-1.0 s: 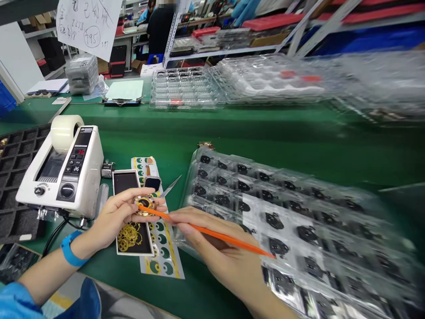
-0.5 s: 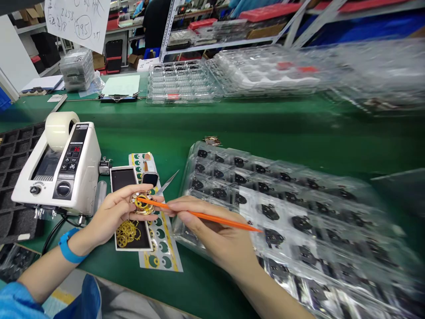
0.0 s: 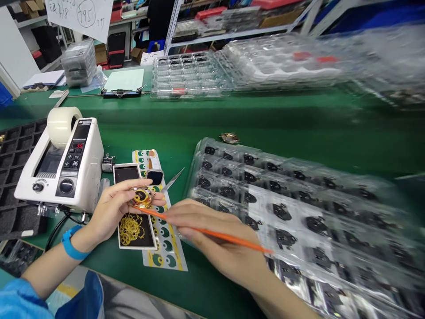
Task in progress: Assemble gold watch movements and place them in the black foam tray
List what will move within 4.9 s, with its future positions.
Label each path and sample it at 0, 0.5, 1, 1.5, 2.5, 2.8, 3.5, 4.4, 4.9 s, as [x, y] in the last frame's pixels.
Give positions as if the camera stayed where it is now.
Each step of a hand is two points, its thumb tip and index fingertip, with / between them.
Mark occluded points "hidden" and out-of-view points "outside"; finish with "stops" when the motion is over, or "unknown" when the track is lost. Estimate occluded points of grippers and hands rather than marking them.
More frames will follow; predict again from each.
orange plastic pry stick: [206, 231] [229, 238] [188, 237] [168, 240] [242, 250] [198, 247] [189, 222] [258, 154] [275, 152]
gold watch case: [141, 198] [139, 195] [146, 198] [143, 196] [145, 209] [148, 208] [153, 211] [130, 185] [138, 190]
left hand: [139, 191]/[153, 183] [151, 206]/[152, 183] [158, 208]/[155, 185] [150, 210]/[153, 185] [158, 213]/[155, 205] [158, 209]/[161, 200] [151, 219]/[165, 196] [144, 191]/[133, 171] [144, 198]/[142, 180]
right hand: [179, 224]/[162, 226] [196, 227]/[179, 227] [168, 218]/[155, 209] [164, 227]/[145, 217] [210, 228]/[184, 230] [168, 215]/[163, 218] [169, 212]/[170, 224] [256, 157]/[238, 159] [251, 151]/[249, 160]

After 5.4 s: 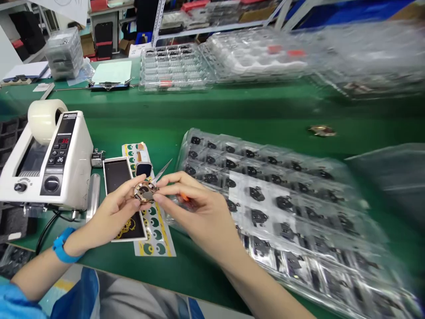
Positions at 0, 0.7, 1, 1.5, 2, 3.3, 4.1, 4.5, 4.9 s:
orange plastic pry stick: [184, 197] [181, 193] [171, 197] [164, 202] [161, 196] [168, 225] [186, 221] [174, 237] [176, 226]
gold watch case: [145, 191] [147, 195] [143, 195] [142, 196] [140, 196] [138, 204] [131, 201] [133, 206] [135, 199]
left hand: [143, 200]/[150, 175] [146, 203]/[157, 181] [144, 200]/[154, 187] [150, 198]/[150, 189] [148, 200]/[148, 201] [142, 207]/[151, 192] [147, 199]/[135, 197] [153, 216]/[139, 210] [146, 201]/[148, 201]
right hand: [154, 196]/[151, 202] [156, 193]/[156, 204] [153, 193]/[151, 201] [150, 195]/[150, 202] [148, 194]/[152, 205] [149, 204]/[140, 203] [158, 202]/[151, 203] [151, 206]/[151, 220] [153, 201]/[166, 224]

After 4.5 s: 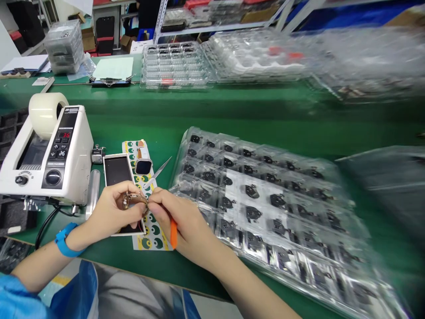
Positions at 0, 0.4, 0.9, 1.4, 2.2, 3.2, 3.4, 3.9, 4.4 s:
orange plastic pry stick: [174, 230] [176, 220] [194, 215] [191, 207] [186, 201] [174, 209] [177, 205] [184, 193] [193, 180]
gold watch case: [134, 200] [136, 194] [157, 193] [150, 197] [156, 205] [140, 218] [149, 205] [173, 165] [203, 116]
round watch back cover: hidden hidden [158, 191] [150, 195] [153, 204] [142, 216] hidden hidden hidden
left hand: [154, 210]/[139, 204] [147, 196]/[149, 196] [101, 224]/[102, 207] [45, 218]/[46, 232] [153, 205]/[139, 220] [169, 234]/[169, 215] unknown
right hand: [151, 201]/[152, 215] [154, 196]/[165, 219] [157, 205]/[159, 204] [154, 208]/[151, 208] [167, 199]/[165, 216] [157, 212]/[142, 212] unknown

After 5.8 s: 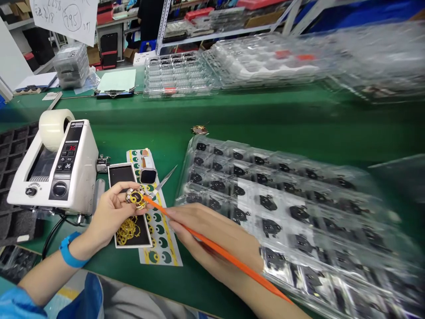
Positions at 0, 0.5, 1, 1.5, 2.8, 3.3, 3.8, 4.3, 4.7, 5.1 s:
orange plastic pry stick: [212, 245] [186, 231] [173, 241] [221, 250] [206, 229] [281, 246] [199, 208] [197, 210] [186, 221] [179, 223]
gold watch case: [136, 198] [141, 197] [137, 200] [138, 210] [121, 185] [142, 205] [154, 209] [156, 210] [152, 210] [151, 209]
left hand: [147, 206]/[140, 188] [148, 202]/[143, 187] [145, 201]/[144, 187] [153, 212]/[147, 205] [131, 191]/[123, 174] [148, 210]/[146, 192] [158, 221]/[161, 194] [157, 223]/[164, 196] [162, 218]/[163, 202] [163, 213]/[156, 204]
right hand: [169, 221]/[156, 217] [157, 210]/[147, 206] [156, 222]/[138, 216] [191, 220]/[165, 211] [199, 213]/[185, 213] [259, 239]/[244, 250] [159, 208]/[161, 217] [164, 206]/[165, 217] [161, 208]/[159, 215] [157, 210]/[160, 210]

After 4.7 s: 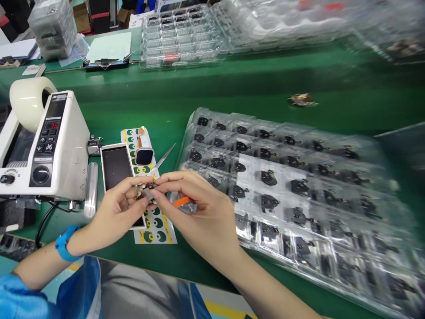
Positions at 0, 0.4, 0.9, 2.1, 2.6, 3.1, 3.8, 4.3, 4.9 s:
orange plastic pry stick: [182, 201] [175, 204] [171, 214] [177, 222] [180, 233] [178, 234] [185, 212] [183, 212] [180, 212]
gold watch case: [146, 192] [145, 191] [136, 194] [139, 197] [141, 197] [135, 202] [138, 192] [139, 200] [139, 211]
round watch back cover: [147, 193] [145, 192] hidden hidden hidden hidden hidden hidden [138, 211]
left hand: [156, 200]/[158, 183] [158, 195]/[150, 186] [138, 195]/[145, 199] [148, 202]/[149, 190] [150, 195]/[136, 194] [148, 206]/[133, 205] [134, 191]/[147, 185] [67, 223]/[80, 214] [38, 218]/[41, 237]
right hand: [156, 190]/[154, 197] [152, 192]/[154, 192] [152, 196]/[151, 195] [151, 197]/[145, 197] [153, 197]/[155, 194] [150, 202]/[146, 213] [148, 194]/[166, 219] unknown

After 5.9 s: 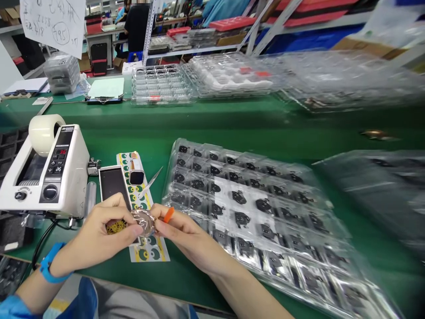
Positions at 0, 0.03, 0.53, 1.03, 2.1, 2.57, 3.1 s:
orange plastic pry stick: [169, 215] [169, 216] [167, 214] [169, 211] [147, 137] [175, 125] [203, 202]
gold watch case: [143, 222] [144, 223] [143, 223] [143, 216] [146, 147] [143, 137] [143, 137]
left hand: [140, 225]/[136, 240] [140, 224]/[137, 240] [138, 223]/[136, 240] [134, 214]/[120, 226] outside/[9, 249] outside unknown
right hand: [156, 219]/[153, 232] [156, 219]/[154, 233] [154, 218]/[153, 231] [154, 215]/[152, 227] [142, 140]/[147, 150] [154, 131]/[160, 138] [201, 185]/[180, 205]

